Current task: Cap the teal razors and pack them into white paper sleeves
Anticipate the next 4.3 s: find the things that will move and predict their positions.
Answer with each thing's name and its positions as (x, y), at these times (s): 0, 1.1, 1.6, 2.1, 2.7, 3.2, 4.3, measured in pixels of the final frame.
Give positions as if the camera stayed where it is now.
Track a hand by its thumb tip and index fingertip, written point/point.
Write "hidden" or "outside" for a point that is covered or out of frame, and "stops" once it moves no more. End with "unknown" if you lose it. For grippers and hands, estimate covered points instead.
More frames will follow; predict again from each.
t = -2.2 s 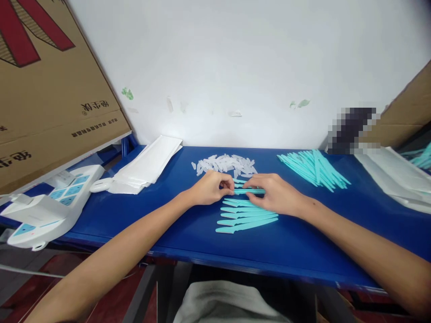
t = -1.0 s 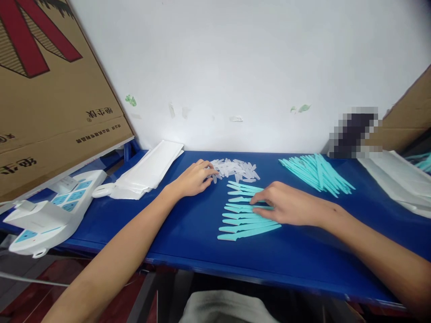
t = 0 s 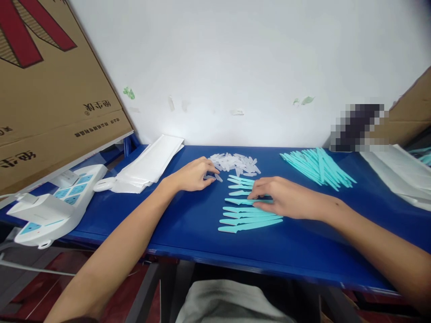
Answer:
pair of teal razors: (245, 202) (252, 197) (254, 184) (255, 165) (267, 169) (272, 169) (268, 168)
clear plastic razor cap: (218, 178) (220, 183) (219, 181) (239, 175) (247, 176) (245, 176) (235, 188)
left hand: (214, 180)/(220, 177) (218, 183)/(219, 186) (214, 184)/(220, 185) (239, 180)/(239, 173) (251, 186)/(247, 182) (249, 186)/(244, 191) (237, 192)/(240, 193)
right hand: (254, 205)/(248, 204) (259, 200)/(258, 202) (257, 187)/(261, 190) (256, 171)/(257, 173) (247, 177)/(250, 179) (251, 174)/(246, 177) (247, 188)/(259, 181)

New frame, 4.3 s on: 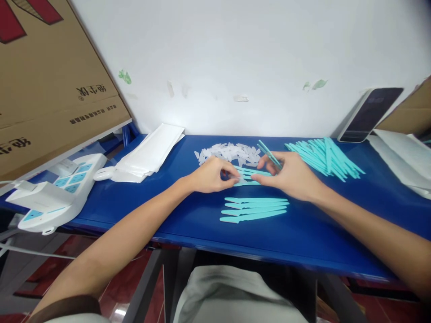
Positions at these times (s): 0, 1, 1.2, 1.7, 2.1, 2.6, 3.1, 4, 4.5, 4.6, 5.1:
pair of teal razors: (272, 157) (254, 164) (253, 165) (253, 167) (253, 167) (256, 166) (261, 153) (255, 162) (254, 163) stops
clear plastic razor cap: (236, 178) (237, 170) (237, 169) (239, 168) (239, 162) (238, 162) (238, 161) (237, 162) (239, 162) stops
left hand: (239, 182)/(241, 183) (234, 172)/(240, 173) (235, 171)/(240, 173) (239, 169)/(241, 169) (239, 166)/(241, 163) (239, 165)/(240, 163) (237, 165)/(238, 164) (238, 166)/(239, 165) (240, 166)/(239, 164) (239, 166)/(240, 164) (242, 169)/(244, 166)
right hand: (249, 177)/(262, 171) (261, 163)/(253, 163) (260, 164)/(253, 165) (253, 172)/(252, 159) (256, 183)/(246, 157) (260, 171)/(258, 171) (273, 154)/(262, 149) (269, 162)/(260, 161) (264, 164)/(256, 163) (265, 163)/(255, 162) (261, 167)/(259, 170)

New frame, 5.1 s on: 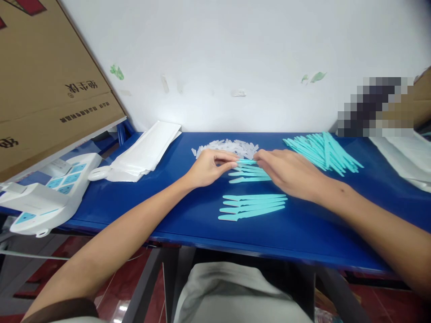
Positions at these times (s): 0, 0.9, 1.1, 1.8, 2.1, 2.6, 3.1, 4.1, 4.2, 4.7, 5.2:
pair of teal razors: (251, 161) (249, 164) stops
pair of teal razors: (253, 199) (253, 199) (253, 199) (253, 199) (253, 199) (253, 199) (253, 199) (247, 193) (247, 193) (245, 194) (251, 196)
left hand: (240, 165)/(242, 163) (237, 161)/(235, 161) (235, 162)/(226, 166) (244, 167)/(231, 177) (244, 165)/(230, 176) (206, 145)/(202, 154) (203, 152)/(205, 152) (199, 155)/(209, 153) (199, 156)/(209, 154) (205, 160)/(212, 160) (207, 161)/(216, 160)
right hand: (260, 163)/(257, 166) (256, 166)/(245, 162) (254, 171)/(240, 169) (254, 175)/(238, 174) (251, 172)/(236, 167) (253, 178)/(248, 178) (251, 183)/(254, 183) (252, 195)/(251, 196) (252, 195)/(251, 197) (252, 197)/(250, 201) (257, 199)/(264, 200)

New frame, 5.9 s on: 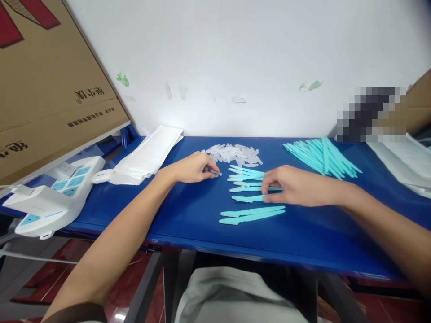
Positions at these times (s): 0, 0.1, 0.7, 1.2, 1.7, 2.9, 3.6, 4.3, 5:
pair of teal razors: (256, 198) (257, 199) (266, 192) (270, 186) (274, 150) (265, 157) (267, 156) (272, 150) (273, 156)
clear plastic razor cap: (218, 174) (223, 182) (223, 190) (224, 187) (230, 176) (236, 166) (239, 167) (254, 170) (251, 173)
left hand: (216, 176)/(220, 177) (219, 186)/(224, 184) (222, 195)/(226, 192) (221, 191)/(223, 190) (230, 179)/(232, 176) (233, 169)/(239, 165) (241, 174)/(242, 164) (251, 181)/(253, 173) (253, 179)/(252, 177)
right hand: (262, 200)/(267, 201) (264, 199)/(268, 199) (274, 196)/(277, 195) (275, 188)/(274, 190) (277, 151)/(270, 147) (263, 160)/(270, 170) (260, 163)/(259, 171) (260, 162)/(263, 170) (256, 168)/(261, 175)

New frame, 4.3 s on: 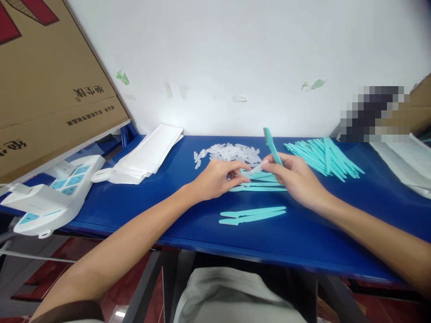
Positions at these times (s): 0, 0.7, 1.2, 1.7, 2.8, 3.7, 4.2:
pair of teal razors: (273, 150) (275, 155) (263, 153) (257, 163) (257, 166) (254, 167) (253, 172)
clear plastic razor cap: (255, 170) (252, 173) (246, 164) (236, 160) (245, 163) (243, 165) (236, 168)
left hand: (251, 181)/(254, 173) (254, 179)/(253, 177) (249, 175)/(246, 162) (238, 165)/(231, 158) (246, 165)/(240, 160) (243, 163)/(243, 163) (213, 152)/(211, 159)
right hand: (260, 162)/(264, 170) (257, 167)/(261, 175) (265, 157)/(262, 171) (265, 166)/(271, 175) (262, 167)/(273, 181) (259, 169)/(263, 179) (259, 175)/(261, 179)

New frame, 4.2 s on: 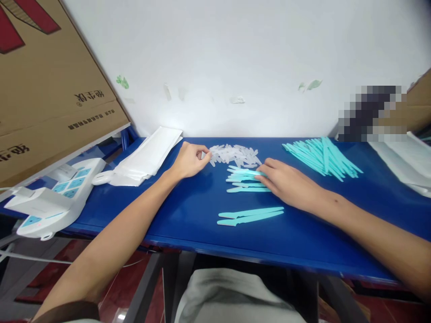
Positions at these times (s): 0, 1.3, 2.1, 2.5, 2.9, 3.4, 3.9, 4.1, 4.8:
pair of teal razors: (251, 215) (252, 204) (255, 213) (255, 210) (258, 212) (259, 203) (257, 202) (256, 201) (256, 194)
clear plastic razor cap: hidden (221, 182) (220, 183) (221, 183) (221, 187) (217, 170) (215, 175) (212, 178) (214, 183)
left hand: (212, 154)/(210, 160) (219, 184)/(221, 184) (208, 172)/(208, 172) (221, 185)/(225, 177) (221, 189)/(219, 185) (215, 169)/(218, 173) (210, 175)/(216, 172) (207, 181)/(217, 174) (213, 185)/(213, 183)
right hand: (257, 176)/(260, 180) (254, 205)/(259, 206) (260, 217)/(272, 213) (260, 213)/(265, 211) (266, 215)/(270, 211) (266, 210)/(278, 210) (265, 208)/(275, 208) (267, 209)/(278, 209) (259, 198)/(263, 201)

